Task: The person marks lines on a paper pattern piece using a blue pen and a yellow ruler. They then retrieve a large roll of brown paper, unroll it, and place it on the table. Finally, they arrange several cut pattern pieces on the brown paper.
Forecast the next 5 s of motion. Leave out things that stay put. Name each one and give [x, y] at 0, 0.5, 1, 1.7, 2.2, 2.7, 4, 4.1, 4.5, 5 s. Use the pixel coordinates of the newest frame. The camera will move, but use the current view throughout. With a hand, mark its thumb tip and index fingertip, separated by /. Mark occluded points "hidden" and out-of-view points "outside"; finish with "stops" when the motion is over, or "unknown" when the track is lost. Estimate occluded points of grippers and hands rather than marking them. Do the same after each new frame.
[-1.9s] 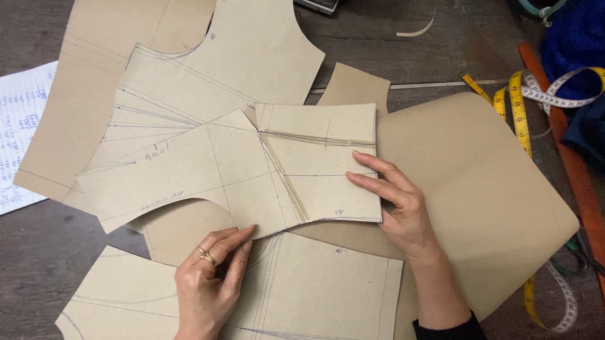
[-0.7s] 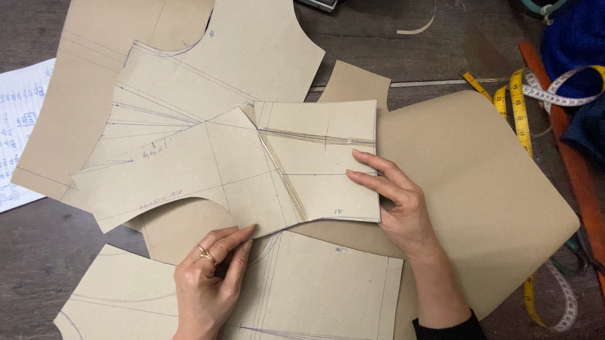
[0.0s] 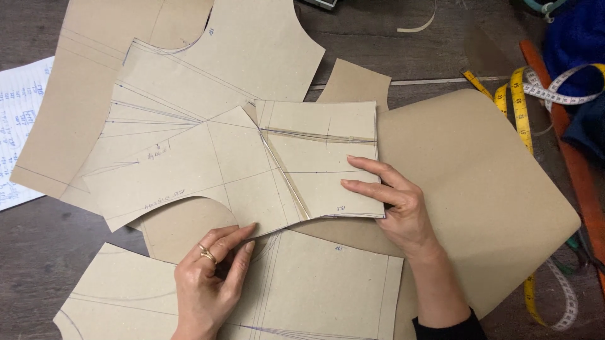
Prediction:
bodice pattern piece with taped darts, cream on one side and tan on the other: [249, 168] [257, 162] [260, 160] [266, 185] [262, 183] [260, 178] [324, 289] [268, 289] [278, 300] [261, 296]
left hand: [249, 244]/[253, 228] [248, 243]/[237, 212] [247, 242]/[238, 211] [238, 244]/[187, 202] [230, 241]/[141, 211] [223, 238]/[124, 213] [63, 295]/[108, 240] [23, 290]/[98, 227] outside/[40, 241] unknown
right hand: [384, 204]/[345, 182] [369, 189]/[352, 179] [367, 189]/[356, 177] [389, 190]/[382, 184] [386, 190]/[381, 187] [386, 190]/[383, 184] [388, 233]/[432, 239] [380, 229]/[407, 235] [375, 261]/[390, 267] [370, 266]/[406, 263]

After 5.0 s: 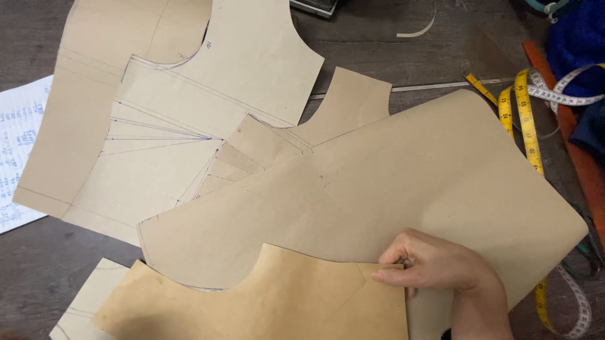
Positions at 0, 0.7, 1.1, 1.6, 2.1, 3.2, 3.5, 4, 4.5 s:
right hand: [375, 278]/[412, 275] [379, 276]/[420, 269] [377, 277]/[412, 290] [378, 277]/[405, 293] stops

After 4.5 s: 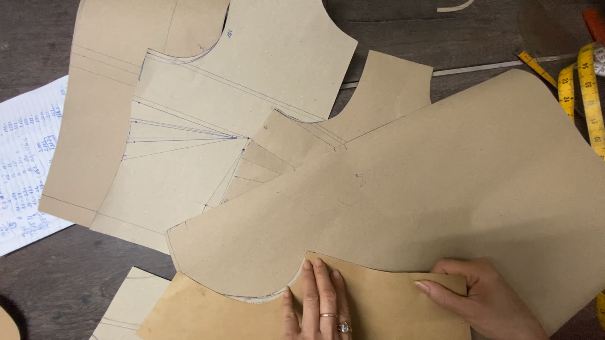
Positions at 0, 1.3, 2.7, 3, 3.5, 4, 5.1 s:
bodice pattern piece with taped darts, cream on one side and tan on the other: [299, 319] [297, 314] [301, 306] [292, 299] [293, 300] [295, 299] [301, 287]
left hand: [332, 302]/[335, 270] [352, 300]/[353, 261] [370, 295]/[375, 261] [377, 301]/[376, 261] [374, 309]/[373, 264] [394, 316]/[396, 270] [388, 293]/[396, 269]
right hand: [420, 283]/[451, 304] [416, 282]/[452, 298] [414, 283]/[429, 286] [415, 292]/[425, 303] [414, 286]/[422, 300] [414, 286]/[424, 289] [421, 305]/outside

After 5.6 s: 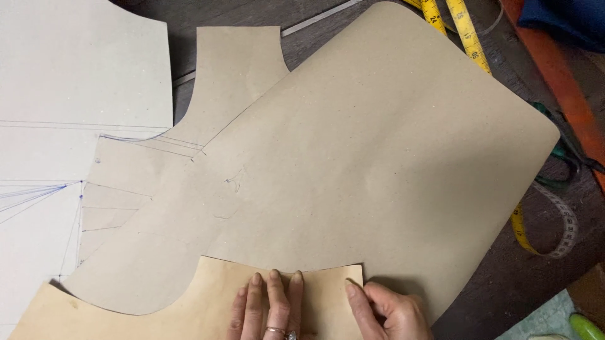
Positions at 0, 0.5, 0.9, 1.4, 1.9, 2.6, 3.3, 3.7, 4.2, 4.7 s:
bodice pattern piece with taped darts, cream on one side and tan on the other: [194, 321] [193, 320] [202, 312] [207, 307] [203, 308] [198, 325] outside outside outside outside
left hand: [286, 303]/[297, 273] [306, 309]/[322, 274] [330, 300]/[337, 266] [334, 294]/[344, 261] [335, 287]/[350, 262] [316, 281]/[353, 268] [325, 317]/[346, 275] [322, 318]/[348, 273] [326, 319]/[340, 277] outside
right hand: [349, 289]/[380, 322] [343, 292]/[368, 320] [354, 289]/[359, 322] [356, 287]/[364, 315] [353, 284]/[362, 314] [353, 282]/[368, 310] [354, 295]/[363, 311] [357, 281]/[373, 306] [360, 274]/[381, 304] [361, 279]/[381, 311]

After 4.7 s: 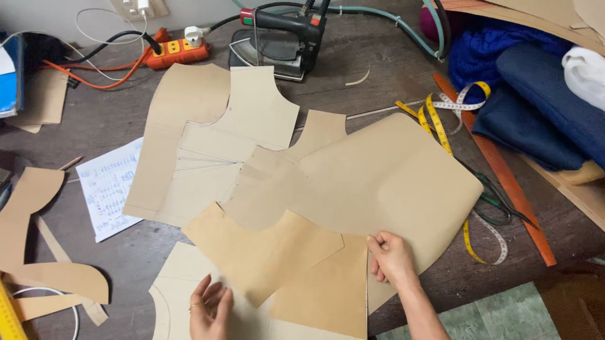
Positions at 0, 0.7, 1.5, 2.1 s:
left hand: [231, 292]/[209, 276] [251, 275]/[250, 284] [252, 274]/[253, 277] [253, 272]/[255, 276]

